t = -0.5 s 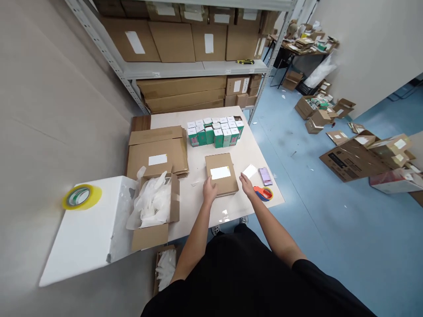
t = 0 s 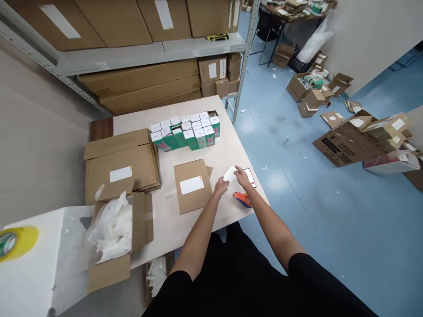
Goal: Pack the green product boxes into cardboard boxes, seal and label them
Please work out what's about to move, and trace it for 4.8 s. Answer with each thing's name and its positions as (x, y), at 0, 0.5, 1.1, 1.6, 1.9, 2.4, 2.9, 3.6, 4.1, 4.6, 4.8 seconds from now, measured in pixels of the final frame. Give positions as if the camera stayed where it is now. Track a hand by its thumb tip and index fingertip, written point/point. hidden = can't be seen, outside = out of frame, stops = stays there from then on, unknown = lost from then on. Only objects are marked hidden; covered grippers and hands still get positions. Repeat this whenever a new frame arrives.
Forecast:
white shipping label: (230, 174) (228, 171) (229, 172) (214, 178) (198, 180) (195, 181) (164, 191) (170, 195) (174, 193) (186, 207) (185, 201)
left hand: (228, 181)/(225, 177) (226, 174)/(225, 175) (222, 174)/(224, 175) (208, 176)/(208, 181) (191, 180)/(187, 189) (193, 188)/(185, 185) (167, 206)/(170, 199) (172, 210)/(173, 202) (178, 209)/(177, 201) (189, 217)/(191, 211) (183, 214)/(189, 209)
right hand: (235, 172)/(235, 165) (235, 181)/(232, 175) (238, 176)/(234, 170) (225, 176)/(224, 176) (226, 171)/(225, 172) (206, 187)/(206, 187) (182, 206)/(183, 204) (183, 212)/(185, 211) (188, 211)/(191, 209) (189, 217)/(191, 215) (190, 219)/(193, 216)

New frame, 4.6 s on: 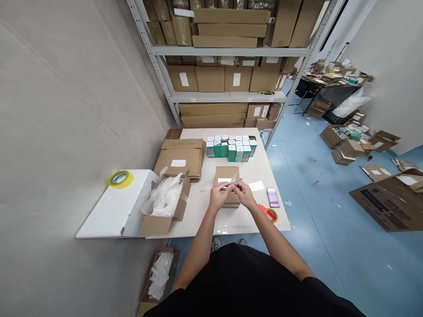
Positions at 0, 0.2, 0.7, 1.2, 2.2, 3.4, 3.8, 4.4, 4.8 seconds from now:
white shipping label: (229, 183) (229, 178) (238, 178) (244, 189) (178, 213) outside outside (105, 287) (182, 210)
label backing paper: hidden hidden hidden hidden (209, 204) hidden (120, 314) hidden hidden
left hand: (232, 186)/(233, 185) (229, 183)/(231, 184) (237, 186)/(237, 183) (247, 190)/(244, 185) (184, 211)/(186, 211) outside outside (120, 289)/(124, 284) (190, 221)/(183, 219)
right hand: (232, 186)/(232, 188) (233, 187)/(233, 189) (241, 188)/(240, 190) (249, 190)/(246, 192) (224, 203)/(224, 205) unknown

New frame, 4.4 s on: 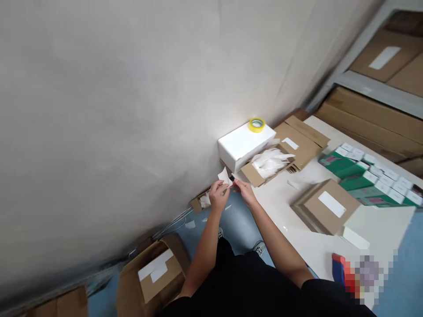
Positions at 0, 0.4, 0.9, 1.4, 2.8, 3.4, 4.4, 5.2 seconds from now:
taped cardboard box: (326, 208) (326, 208) (326, 208) (326, 208) (314, 183) (330, 185) (328, 194) (179, 284)
white shipping label: (225, 178) (299, 185) (345, 201) (337, 205) (304, 173) hidden hidden hidden
left hand: (227, 187)/(229, 186) (296, 198)/(291, 191) (333, 204)/(326, 200) (326, 203)/(328, 204) (305, 190)/(305, 177) (315, 189)/(315, 175) (316, 218)/(299, 189) outside/(155, 296)
right hand: (234, 179)/(231, 186) (306, 195)/(301, 195) (353, 216)/(344, 213) (339, 214)/(343, 216) (321, 197)/(327, 194) (335, 206)/(341, 198) (351, 223)/(348, 202) (193, 279)/(189, 256)

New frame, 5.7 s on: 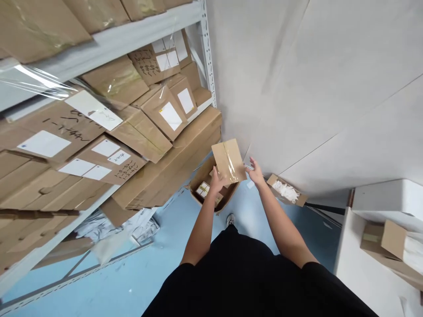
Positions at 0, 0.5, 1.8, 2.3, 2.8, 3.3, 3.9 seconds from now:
left hand: (228, 177)/(215, 165) (222, 171)/(218, 164) outside outside outside outside outside
right hand: (244, 168)/(248, 157) (252, 175)/(255, 165) outside outside outside outside outside

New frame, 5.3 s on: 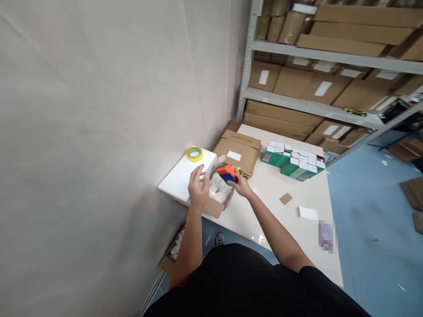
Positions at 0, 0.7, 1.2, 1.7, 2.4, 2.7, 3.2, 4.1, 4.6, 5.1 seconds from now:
orange and blue tape dispenser: (228, 173) (189, 176) (189, 170) stops
green and white product box: (290, 166) (290, 166) (290, 166) (290, 166) (290, 166) (288, 162) (283, 164) (276, 200) (274, 209) (275, 211)
left hand: (206, 175)/(203, 165) (160, 186)/(159, 179) (219, 168)/(220, 162) (270, 172)/(272, 168) (291, 167)/(289, 159) (287, 168)/(288, 161) (281, 167)/(285, 162) (273, 201)/(277, 196) (271, 211)/(274, 206) (274, 213)/(276, 209)
right hand: (228, 181)/(229, 178) (190, 181)/(191, 175) (234, 175)/(234, 166) (287, 184)/(290, 177) (298, 169)/(300, 163) (296, 169)/(298, 163) (287, 169)/(288, 161) (280, 204)/(278, 198) (277, 214)/(278, 207) (279, 222)/(279, 211)

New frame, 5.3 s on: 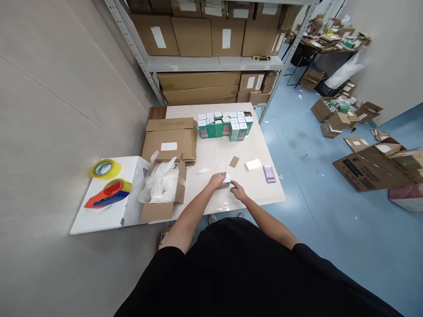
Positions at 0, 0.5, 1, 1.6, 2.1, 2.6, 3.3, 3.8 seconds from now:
left hand: (224, 183)/(226, 177) (224, 183)/(225, 178) (224, 183)/(225, 179) (220, 172)/(216, 167) (223, 178)/(223, 174) (224, 187)/(220, 174) (221, 183)/(222, 174) (224, 188)/(223, 175)
right hand: (231, 190)/(229, 180) (232, 189)/(228, 180) (231, 189)/(227, 180) (230, 188)/(227, 179) (229, 188)/(227, 179) (226, 181)/(228, 178) (229, 180)/(227, 177) (223, 186)/(226, 181)

